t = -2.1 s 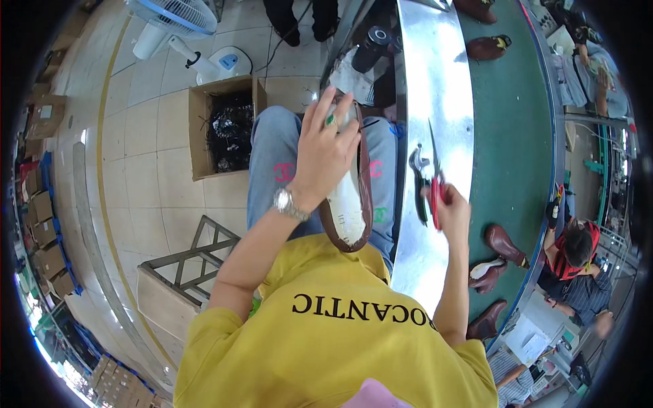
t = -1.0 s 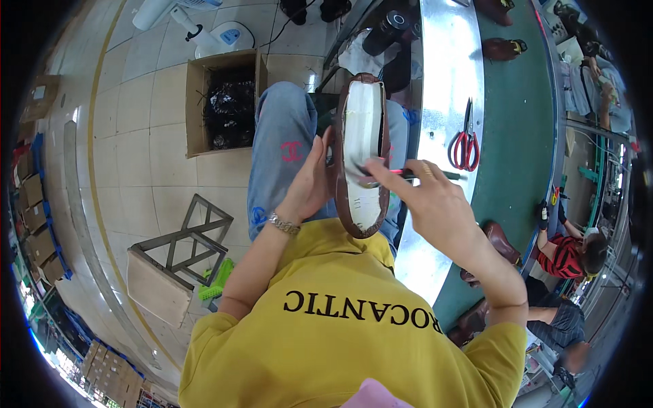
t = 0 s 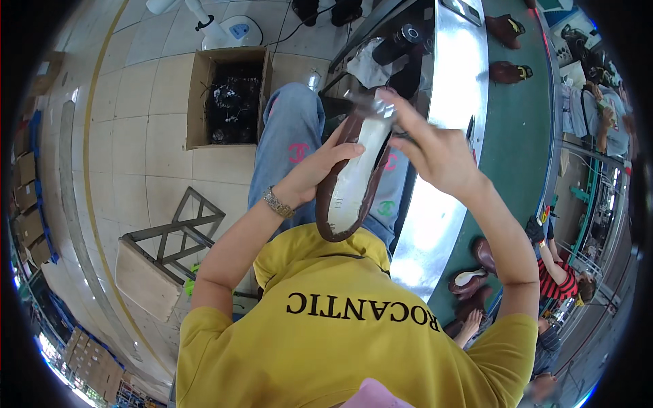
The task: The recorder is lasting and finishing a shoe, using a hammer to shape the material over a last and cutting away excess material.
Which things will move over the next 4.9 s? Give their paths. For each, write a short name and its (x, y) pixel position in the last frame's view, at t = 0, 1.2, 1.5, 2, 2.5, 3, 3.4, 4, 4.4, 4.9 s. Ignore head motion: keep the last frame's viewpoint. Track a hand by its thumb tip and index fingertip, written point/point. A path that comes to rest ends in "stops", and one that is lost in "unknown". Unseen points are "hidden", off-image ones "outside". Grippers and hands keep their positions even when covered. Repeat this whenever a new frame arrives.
brown leather boot on a last: (357, 166) (357, 155) (355, 155) (355, 159) (402, 133) (401, 125) (392, 129) (384, 115) (374, 122) (385, 127)
green-handled lasting pliers with hammer head: (393, 120) (355, 173) (333, 191) (337, 229) (457, 173) (461, 150) (440, 159) (439, 135) (486, 112) (463, 131)
left hand: (363, 146)/(361, 124) (350, 181)/(329, 137) (341, 214)/(343, 197) (358, 223)/(356, 209) (426, 129)/(438, 114) (436, 105)/(428, 93) (410, 149)/(434, 110) (405, 145)/(424, 111) (408, 148)/(424, 115) (412, 143)/(421, 116)
right hand: (392, 142)/(376, 97) (362, 191)/(352, 141) (359, 207)/(336, 163) (372, 237)/(333, 214) (448, 190)/(467, 160) (458, 156)/(454, 131) (433, 167)/(449, 135) (445, 164)/(446, 130) (474, 130)/(500, 99) (456, 144)/(469, 109)

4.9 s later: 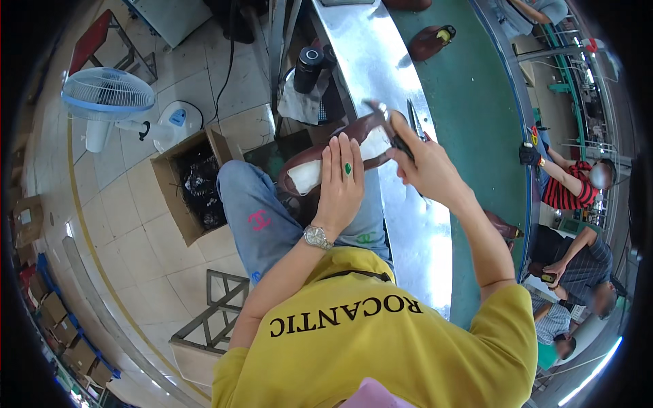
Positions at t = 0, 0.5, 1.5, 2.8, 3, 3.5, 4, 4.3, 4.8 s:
brown leather boot on a last: (335, 156) (347, 157) (351, 168) (326, 255) (289, 245) (268, 251) (321, 291) (304, 243) (477, 168)
green-handled lasting pliers with hammer head: (396, 138) (376, 149) (347, 164) (387, 186) (399, 181) (395, 184) (406, 201) stops
left hand: (354, 174)/(350, 145) (352, 174)/(351, 150) (339, 182)/(324, 146) (332, 222)/(316, 190) (320, 248)/(264, 183) (291, 243)/(234, 186) (301, 251)/(264, 216) (317, 265)/(293, 206) (314, 222)/(299, 186)
right hand: (393, 156)/(392, 112) (379, 171)/(376, 130) (358, 181)/(353, 138) (384, 198)/(391, 169) (394, 191)/(403, 168) (380, 190)/(382, 167) (325, 202)/(316, 165) (345, 255)/(334, 200) (454, 179)/(457, 177)

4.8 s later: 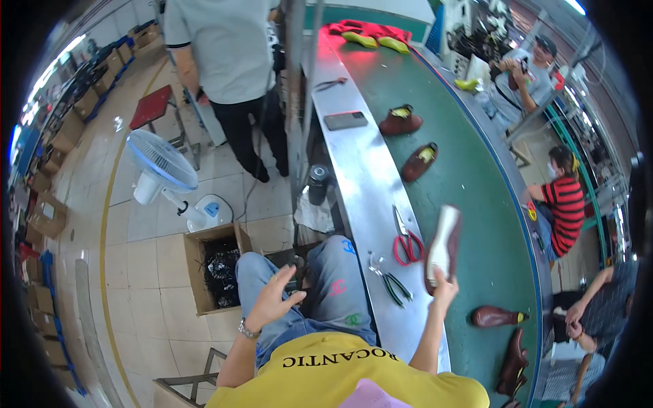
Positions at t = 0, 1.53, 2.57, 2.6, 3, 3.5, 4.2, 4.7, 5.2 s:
brown leather boot on a last: (443, 248) hidden (474, 290) stops
brown leather boot on a last: (419, 161) (436, 177) (303, 296) (304, 295) (299, 287) (284, 300) (302, 289) stops
green-handled lasting pliers with hammer head: (388, 278) (388, 278) (388, 278) (388, 278) (388, 278) (384, 276) (310, 263) (310, 263) (303, 259)
thin black band: hidden hidden hidden hidden hidden (284, 263) (296, 262) (304, 261) (302, 260)
left hand: (305, 297)/(296, 270) (212, 333)/(218, 322) (311, 324)/(289, 273) (311, 325)/(290, 274) (307, 325)/(285, 274) (285, 286)/(284, 281) (291, 251)/(287, 232) (294, 246)/(298, 236) (294, 244)/(298, 236)
right hand: (437, 268)/(443, 267) (449, 156)/(452, 159) (307, 243)/(300, 243) (310, 242)/(302, 242) (356, 258)/(353, 250) (385, 286)/(392, 271) (317, 269)/(319, 254) (324, 279)/(321, 251) (326, 280)/(323, 252)

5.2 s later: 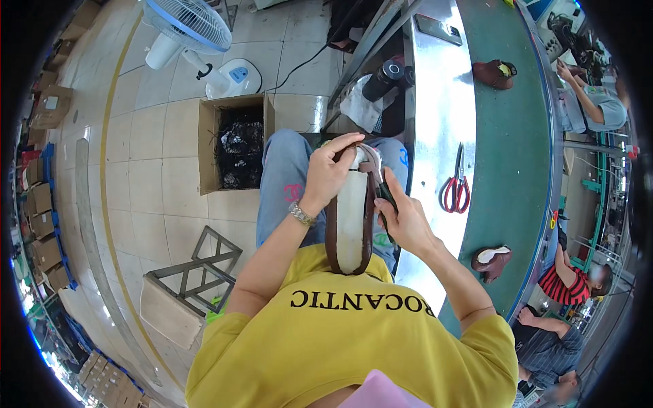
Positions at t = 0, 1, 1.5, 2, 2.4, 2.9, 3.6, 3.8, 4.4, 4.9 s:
brown leather boot on a last: (351, 207) (351, 206) (349, 204) (335, 253) outside outside (346, 211) (347, 215) (340, 207) (340, 207)
red-handled scissors: (456, 185) (456, 185) (456, 185) (456, 185) (453, 182) (405, 254) (373, 250) (418, 256) (444, 233) (446, 234)
green-handled lasting pliers with hammer head: (383, 187) (393, 149) (378, 165) (430, 179) (430, 179) (430, 179) (430, 179) (430, 179) (430, 179) (431, 165)
thin black band: (356, 170) (358, 170) (357, 167) (349, 200) (356, 234) (376, 347) (350, 164) (353, 166) (350, 181) hidden
left hand: (354, 149)/(361, 139) (351, 152)/(355, 137) (349, 159)/(348, 130) (326, 204)/(328, 158) unknown
right hand: (380, 206)/(386, 170) (386, 178)/(392, 133) (387, 182)/(382, 140) (426, 185)/(441, 168) (449, 193)/(459, 185) (422, 260)/(385, 243) (361, 245)/(359, 261) (404, 241)/(401, 246) (436, 234)/(447, 234) (415, 168)/(433, 158)

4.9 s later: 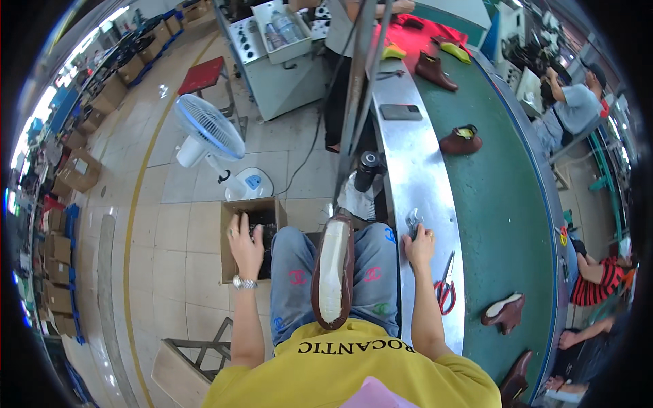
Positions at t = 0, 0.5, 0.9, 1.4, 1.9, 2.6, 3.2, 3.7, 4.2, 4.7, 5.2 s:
brown leather boot on a last: (334, 269) (320, 262) (329, 267) (335, 274) (340, 275) (338, 278) (333, 274) (336, 273) (341, 273) (377, 240) (377, 232)
green-handled lasting pliers with hammer head: (414, 228) (419, 250) (384, 263) (335, 282) (346, 279) (343, 239) (330, 260) (317, 270) (320, 308) (415, 266) (412, 246)
left hand: (258, 227)/(244, 214) (299, 247)/(290, 253) (298, 257)/(298, 257) (325, 285)/(321, 268) (334, 254)/(341, 238) (336, 254)/(338, 239) (326, 267)/(333, 253) (336, 284)/(331, 266) (343, 316)/(346, 307) (382, 231)/(389, 219) (380, 211)/(378, 204)
right hand: (406, 237)/(420, 224) (412, 234)/(406, 240) (366, 273)/(362, 240) (360, 293)/(336, 272) (371, 288)/(348, 266) (364, 250)/(340, 225) (354, 270)/(331, 246) (344, 283)/(321, 255) (357, 318)/(320, 295) (411, 278)/(419, 252) (408, 247)/(406, 229)

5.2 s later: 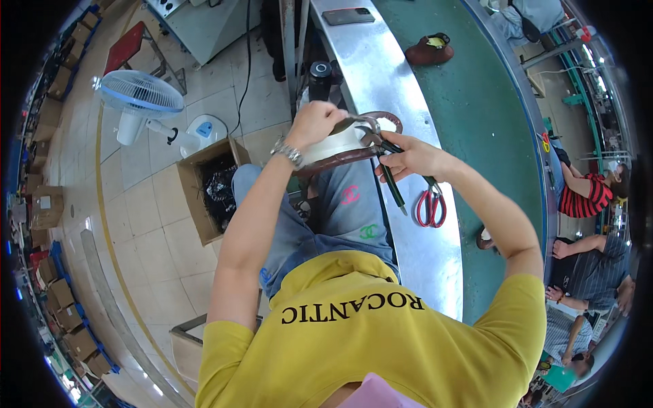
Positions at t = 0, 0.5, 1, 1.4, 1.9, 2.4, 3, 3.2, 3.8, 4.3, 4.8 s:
brown leather boot on a last: (342, 146) (346, 156) (346, 154) (344, 148) (338, 147) (338, 147) (339, 143) (338, 144) (335, 143) (338, 142) (323, 154)
green-handled lasting pliers with hammer head: (388, 155) (382, 166) (383, 159) (377, 140) (393, 121) (368, 136) (359, 140) (354, 135) (334, 147) (320, 146) (354, 120)
left hand: (340, 121)/(336, 114) (350, 172)/(350, 134) (354, 173)/(349, 137) (356, 169)/(349, 137) (352, 164)/(345, 135) (352, 164)/(343, 136) (341, 147)/(332, 128) (330, 165)/(324, 133) (321, 171)/(294, 131) (323, 173)/(280, 131) (338, 203)/(302, 178)
right hand: (383, 157)/(375, 137) (377, 178)/(378, 149) (387, 174)/(382, 146) (379, 156)/(374, 123) (383, 138)/(385, 111) (373, 151)/(365, 111) (369, 158)/(358, 120) (363, 151)/(352, 110) (342, 159)/(329, 118) (329, 163)/(319, 124) (361, 133)/(350, 104)

